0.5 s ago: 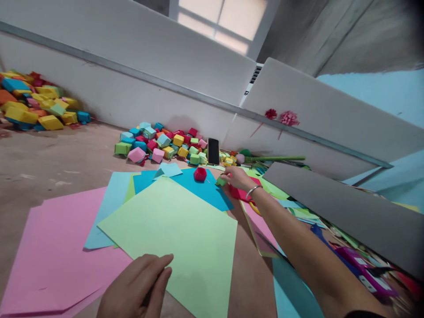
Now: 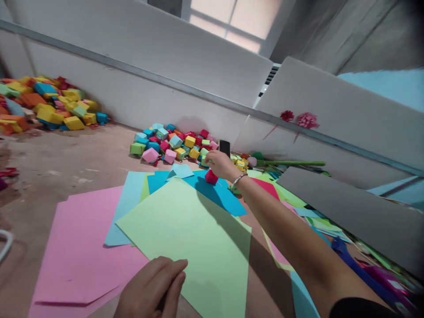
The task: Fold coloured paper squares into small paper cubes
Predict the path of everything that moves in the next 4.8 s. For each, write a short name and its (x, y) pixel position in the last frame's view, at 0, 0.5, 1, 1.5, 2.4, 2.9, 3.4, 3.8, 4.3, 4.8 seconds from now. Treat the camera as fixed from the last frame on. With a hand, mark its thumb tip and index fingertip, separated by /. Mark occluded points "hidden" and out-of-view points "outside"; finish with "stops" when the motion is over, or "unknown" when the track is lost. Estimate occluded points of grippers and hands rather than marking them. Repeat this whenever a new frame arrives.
small light blue paper piece: (180, 171) (181, 161) (259, 285) (233, 294) (230, 283) (231, 285) (229, 284) (231, 283) (235, 275) (229, 280)
right hand: (207, 163)/(204, 163) (191, 156)/(189, 159) (285, 278)/(278, 275) outside/(254, 311) (262, 305)/(260, 317) (261, 298)/(264, 310) (259, 296)/(264, 311) (262, 298)/(256, 298) (259, 301)/outside (261, 305)/(254, 313)

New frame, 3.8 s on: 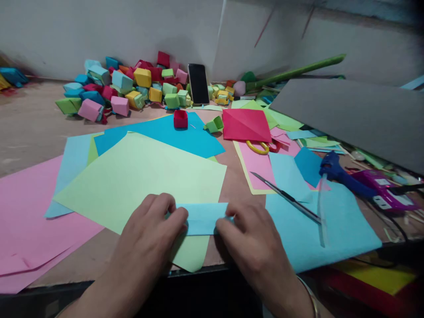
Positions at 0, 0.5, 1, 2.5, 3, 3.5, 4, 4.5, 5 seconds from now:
small light blue paper piece: (201, 218) (206, 211) (201, 216) (203, 222) (204, 223) (206, 225) (210, 229) (211, 226) (204, 218)
left hand: (180, 223)/(180, 229) (202, 233)/(199, 241) (175, 234)/(181, 239) (183, 222)/(184, 223) (184, 223)/(185, 227) (185, 222)/(191, 227) (196, 229)/(203, 235) (195, 220)/(197, 232) (185, 215)/(183, 223)
right hand: (224, 227)/(220, 228) (219, 231)/(224, 245) (224, 232)/(220, 237) (225, 220)/(223, 218) (224, 222)/(224, 219) (223, 225)/(225, 225) (230, 223)/(229, 233) (237, 224)/(224, 231) (226, 214)/(219, 220)

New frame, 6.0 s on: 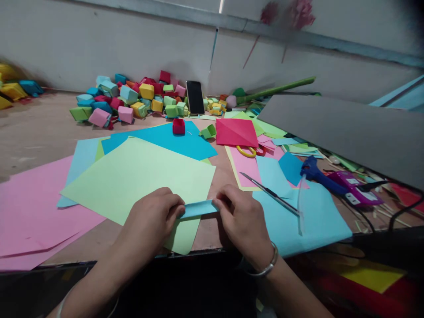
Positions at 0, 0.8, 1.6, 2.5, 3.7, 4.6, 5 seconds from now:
small light blue paper piece: (198, 209) (193, 209) (185, 211) (193, 207) (190, 209) (189, 202) (190, 202)
left hand: (179, 204)/(181, 212) (177, 224)/(187, 221) (159, 231)/(178, 226) (181, 222)/(182, 217) (180, 218)/(177, 212) (178, 202)/(169, 212) (177, 203)/(168, 211)
right hand: (217, 199)/(218, 204) (205, 209)/(201, 211) (207, 220)/(195, 206) (227, 205)/(218, 200) (211, 211)/(205, 211) (206, 205)/(209, 215) (208, 205)/(209, 212)

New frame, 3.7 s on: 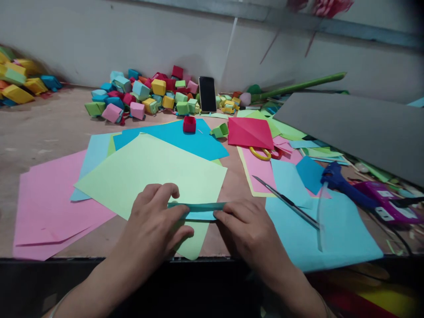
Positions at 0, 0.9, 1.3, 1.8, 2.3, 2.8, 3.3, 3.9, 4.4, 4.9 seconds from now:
small light blue paper piece: (199, 212) (198, 204) (199, 204) (205, 204) (199, 203) stops
left hand: (188, 221)/(186, 214) (187, 203)/(177, 213) (186, 204)/(176, 212) (195, 209)/(193, 220) (189, 225)/(196, 220) (183, 223)/(195, 214) (186, 224)/(202, 213) (198, 229)/(209, 209) (169, 228)/(171, 224) (165, 230)/(174, 211)
right hand: (222, 216)/(214, 216) (216, 209)/(219, 219) (218, 209)/(219, 217) (219, 209)/(222, 212) (209, 221)/(202, 212) (230, 222)/(218, 209) (228, 208)/(227, 215) (218, 212)/(214, 211) (231, 227)/(218, 215) (223, 226)/(214, 216)

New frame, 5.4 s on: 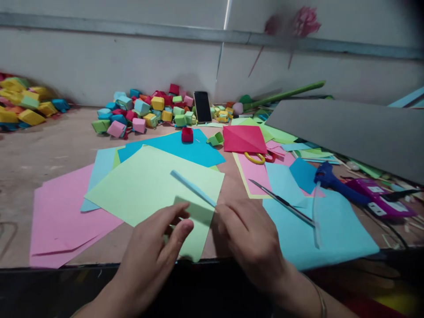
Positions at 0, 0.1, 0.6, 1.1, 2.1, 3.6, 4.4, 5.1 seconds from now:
small light blue paper piece: (195, 189) (187, 191) (199, 233) (194, 219) (196, 216) (203, 216) (195, 218) (197, 216)
left hand: (188, 217)/(190, 216) (196, 210)/(196, 223) (192, 224)/(202, 224) (186, 224)/(181, 234) (187, 216)/(181, 224) (192, 219)/(194, 222) (169, 230)/(171, 233) (169, 226)/(175, 229)
right hand: (222, 214)/(217, 217) (209, 231)/(203, 225) (223, 225)/(212, 223) (210, 221)/(207, 225) (215, 216)/(218, 225) (235, 227)/(223, 220) (234, 226)/(225, 223) (219, 212)/(221, 220)

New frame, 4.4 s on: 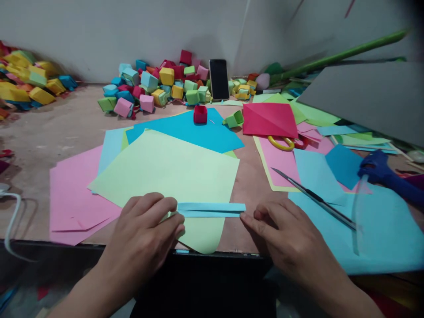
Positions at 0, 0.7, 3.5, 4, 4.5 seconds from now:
small light blue paper piece: (207, 209) (209, 207) (257, 237) (242, 209) (230, 238)
right hand: (253, 221)/(242, 217) (235, 204)/(237, 213) (283, 221)/(267, 198) (268, 260)/(272, 247) (259, 224)/(261, 219)

